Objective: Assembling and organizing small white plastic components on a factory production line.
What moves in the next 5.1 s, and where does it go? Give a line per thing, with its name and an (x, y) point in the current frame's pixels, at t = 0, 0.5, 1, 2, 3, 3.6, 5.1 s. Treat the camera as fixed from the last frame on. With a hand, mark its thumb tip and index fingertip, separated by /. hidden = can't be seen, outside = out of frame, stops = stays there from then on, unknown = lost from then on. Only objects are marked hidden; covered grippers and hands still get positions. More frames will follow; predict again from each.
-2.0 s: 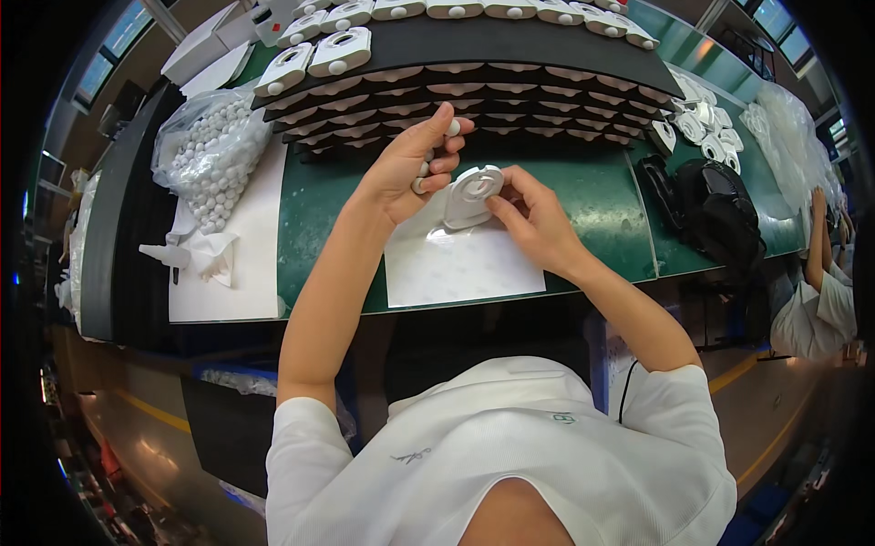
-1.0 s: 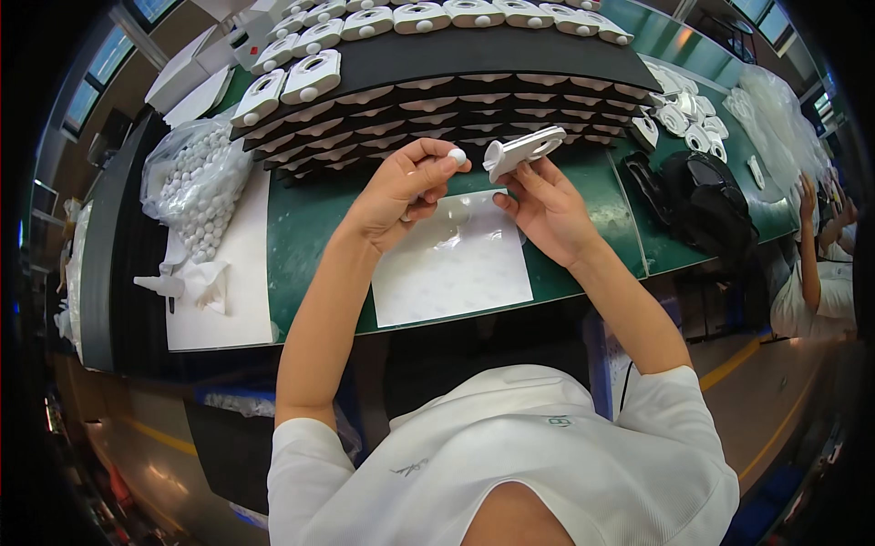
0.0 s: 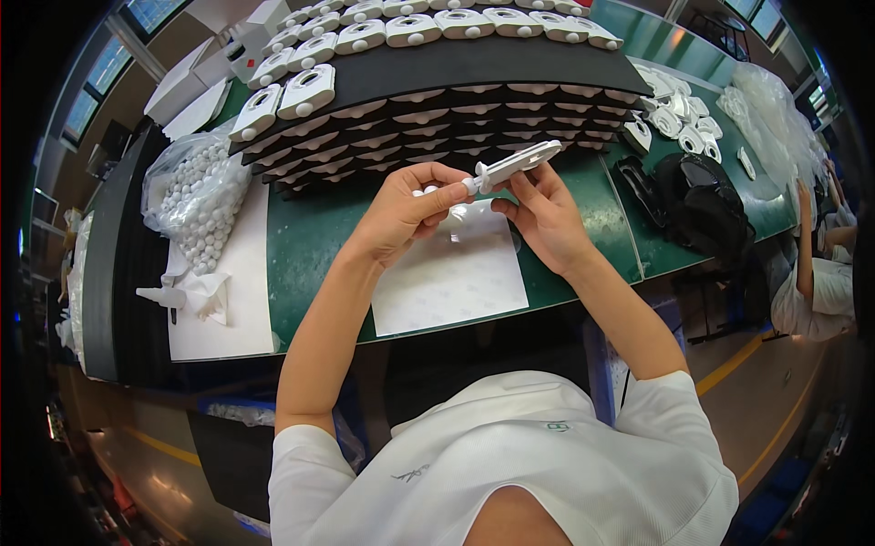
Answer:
white plastic housing with round hole: (518, 164) (495, 170) (367, 62) (364, 73) stops
white plastic housing with round hole: hidden hidden hidden (637, 132) (450, 219) (445, 233) (495, 168)
small white ball knob: (470, 184) (421, 132) (368, 82) (364, 91) stops
small white ball knob: hidden hidden hidden hidden (422, 143) (424, 144) (465, 199)
handful of small white ball knobs: (425, 192) (417, 197) (409, 200) (410, 200) (400, 196) (398, 198) (425, 189)
left hand: (466, 186)/(464, 184) (465, 195)/(449, 200) (393, 131)/(443, 154) (414, 145)/(435, 159) (416, 145)/(425, 143) (414, 148)/(424, 131) (478, 220)/(462, 176)
right hand: (519, 170)/(504, 159) (495, 177)/(489, 163) (367, 41)/(382, 34) (629, 134)/(652, 119) (469, 219)/(464, 212) (468, 226)/(464, 217) (510, 178)/(495, 165)

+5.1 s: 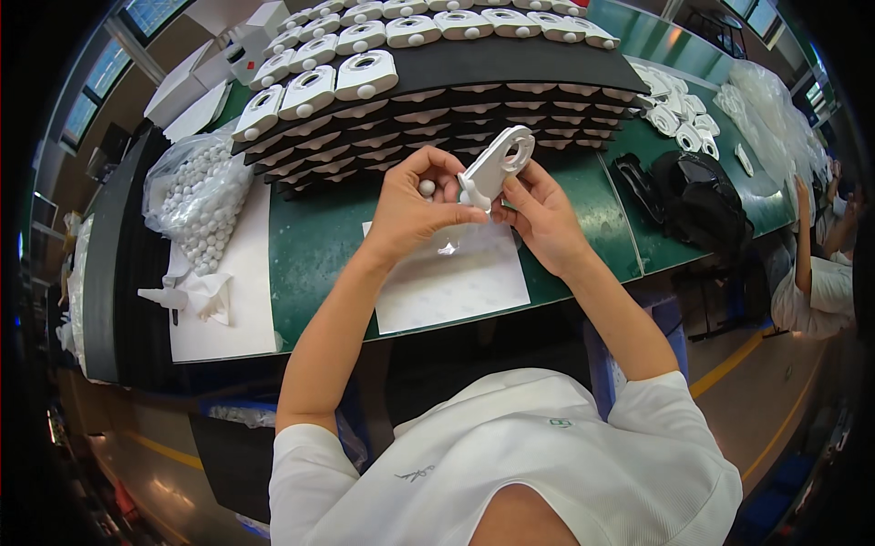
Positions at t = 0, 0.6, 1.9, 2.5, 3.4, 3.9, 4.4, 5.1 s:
white plastic housing with round hole: (495, 167) (437, 64) (425, 62) stops
white plastic housing with round hole: hidden hidden (643, 107) (645, 135) (454, 215) (492, 177) (518, 159) (497, 74)
small white ball knob: (466, 197) (448, 87) (431, 78) stops
small white ball knob: hidden hidden hidden (428, 151) (427, 144) (438, 151) (468, 174) hidden
handful of small white ball knobs: (427, 187) hidden (409, 207) hidden hidden hidden hidden hidden
left hand: (479, 218)/(462, 174) (435, 147)/(455, 153) (419, 148)/(434, 167) (425, 151)/(433, 140) (418, 151)/(426, 128) (429, 159)/(439, 141) (463, 180)/(469, 165) (449, 162)/(458, 155)
right hand: (510, 176)/(495, 164) (452, 47)/(453, 45) (647, 101)/(659, 107) (649, 154)/(649, 140) (472, 216)/(469, 206) (494, 187)/(485, 173) (519, 167)/(505, 154) (526, 89)/(524, 63)

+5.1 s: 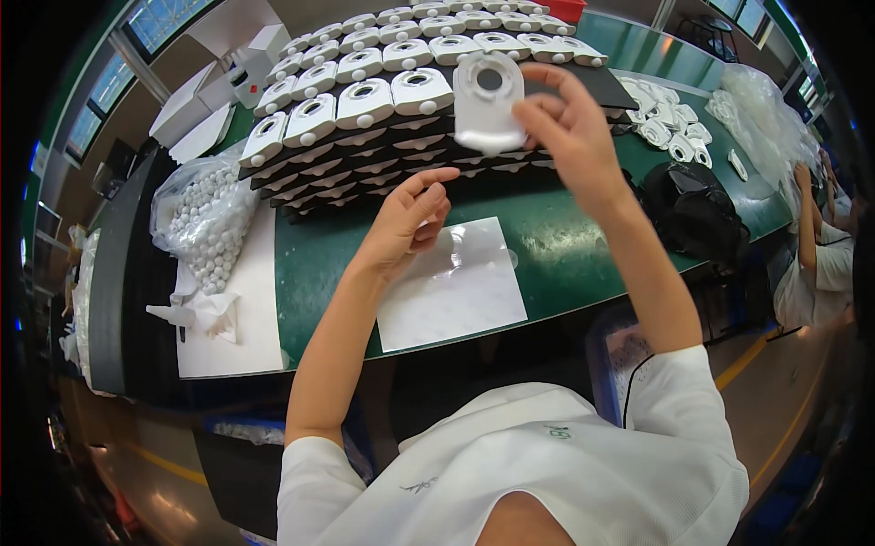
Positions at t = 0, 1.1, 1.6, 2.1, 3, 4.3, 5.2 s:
white plastic housing with round hole: (488, 101) (476, 82) stops
white plastic housing with round hole: hidden hidden (632, 143) (549, 169) (450, 241) (512, 186) (529, 105)
small white ball knob: hidden hidden (414, 192) (431, 176) (430, 170) (465, 206) (510, 141)
left hand: (445, 186)/(455, 178) (418, 180)/(432, 182) (397, 165)/(425, 188) (425, 177)/(430, 170) (422, 176)/(428, 162) (460, 208)/(456, 205) (445, 194)/(450, 199)
right hand: (515, 114)/(513, 89) (616, 113)/(617, 108) (634, 147)/(642, 130) (573, 182)/(567, 173) (469, 242)/(467, 234) (512, 193)/(499, 182) (554, 119)/(545, 95)

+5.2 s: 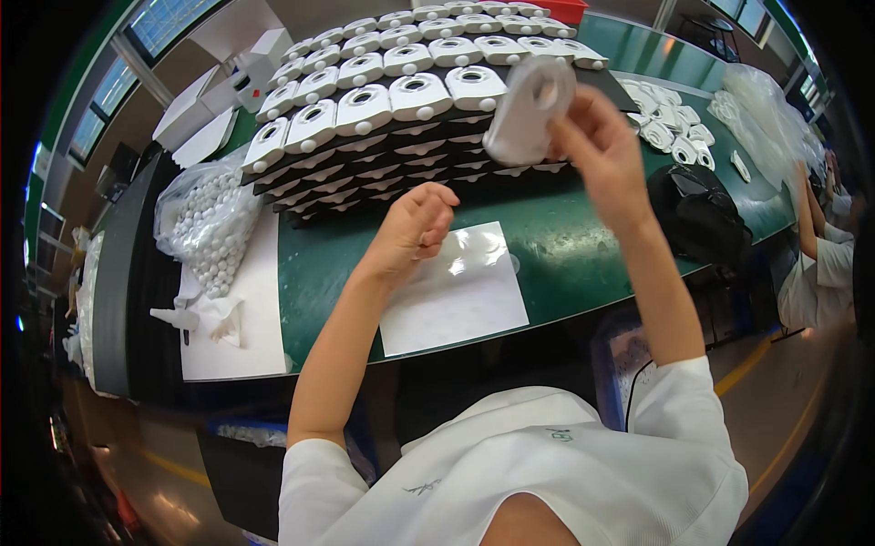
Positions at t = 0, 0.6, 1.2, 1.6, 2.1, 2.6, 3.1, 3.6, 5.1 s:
white plastic housing with round hole: (529, 111) (531, 83) stops
white plastic housing with round hole: hidden hidden hidden (694, 73) (458, 230) (452, 237) (455, 239) (511, 191) (494, 219)
small white ball knob: (511, 146) (545, 99) stops
small white ball knob: hidden hidden (413, 201) (432, 188) (420, 168) (427, 170) (431, 172) (462, 199) hidden
left hand: (446, 199)/(452, 204) (413, 208)/(419, 190) (402, 173)/(428, 195) (428, 184)/(435, 182) (407, 172)/(421, 172) (418, 178)/(424, 169) (422, 180)/(430, 167) (455, 205)/(459, 190) (467, 250)/(460, 246)
right hand: (554, 124)/(545, 100) (555, 60)/(555, 59) (629, 111)/(651, 117) (690, 87)/(689, 86) (476, 235)/(470, 228) (470, 240)/(467, 233) (472, 238)/(464, 230) (513, 201)/(496, 190) (499, 220)/(487, 201)

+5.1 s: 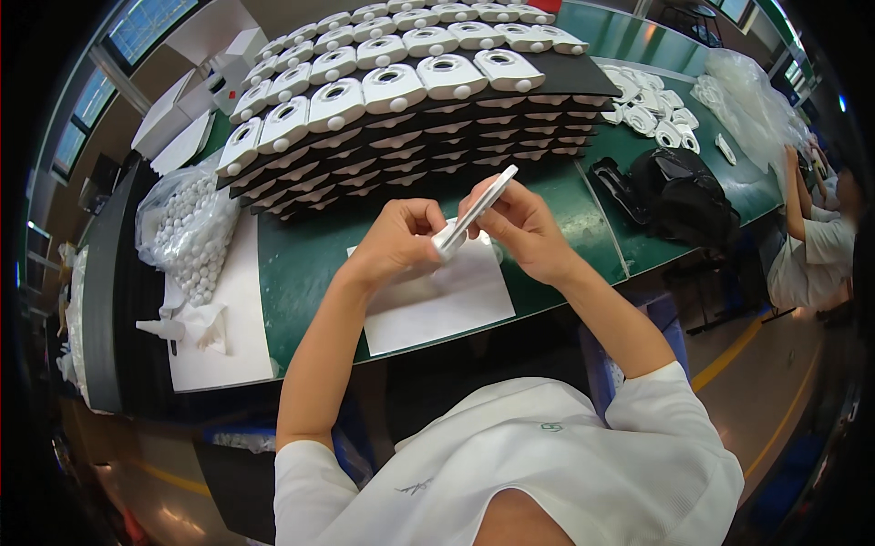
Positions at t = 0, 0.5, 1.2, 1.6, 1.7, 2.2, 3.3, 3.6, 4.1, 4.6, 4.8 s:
white plastic housing with round hole: (474, 210) (567, 70) (555, 69) stops
white plastic housing with round hole: hidden hidden (605, 112) (606, 114) (615, 109) (581, 190) (573, 197) (571, 198) (578, 201) (579, 205) (546, 203)
small white ball knob: hidden hidden (389, 205) hidden hidden hidden hidden hidden hidden (334, 209) (386, 207)
left hand: (448, 243)/(441, 239) (381, 171)/(396, 178) (374, 180)/(390, 176) (381, 180)/(398, 177) (384, 180)/(402, 179) (503, 352)/(346, 62) (670, 445)/(828, 411) (675, 440)/(806, 407) (630, 468)/(674, 473) (398, 192)/(390, 182) (403, 200)/(404, 182)
right hand: (480, 211)/(467, 191) (578, 57)/(572, 53) (615, 101)/(612, 89) (610, 116)/(606, 99) (625, 113)/(623, 101) (595, 203)/(594, 195) (582, 205)/(581, 199) (580, 210)/(579, 203) (590, 212)/(590, 205) (589, 213)/(589, 206) (556, 214)/(552, 203)

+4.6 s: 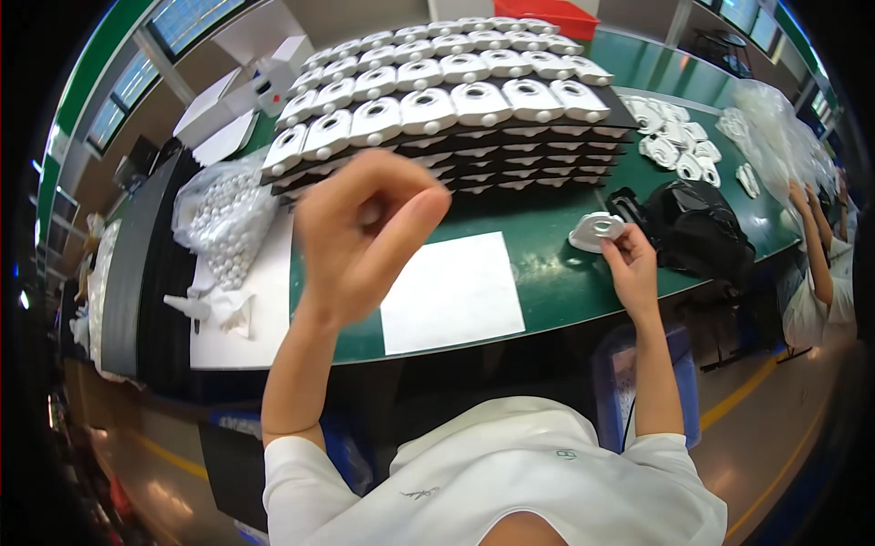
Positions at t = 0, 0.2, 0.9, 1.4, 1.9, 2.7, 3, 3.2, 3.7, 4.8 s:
white plastic housing with round hole: (596, 232) (563, 228) (455, 258) (455, 259) (499, 217) (484, 236) (506, 197) (501, 200) (487, 205) (618, 104)
small white ball knob: (369, 214) (415, 219) (407, 201) (418, 195) (431, 203) (443, 205) (453, 213) (459, 218) (462, 233) (633, 122)
left hand: (424, 206)/(419, 197) (431, 215)/(433, 198) (393, 184)/(418, 194) (414, 197)/(418, 188) (424, 201)/(438, 193) (438, 214)/(444, 195) (448, 218)/(454, 206) (453, 221)/(458, 213) (465, 238)/(453, 224) (433, 215)/(430, 189)
right hand: (605, 240)/(605, 233) (572, 238)/(569, 228) (472, 256)/(469, 248) (472, 256)/(469, 246) (498, 227)/(485, 213) (495, 238)/(504, 229) (501, 207)/(505, 197) (499, 208)/(500, 197) (491, 218)/(485, 203) (631, 90)/(622, 94)

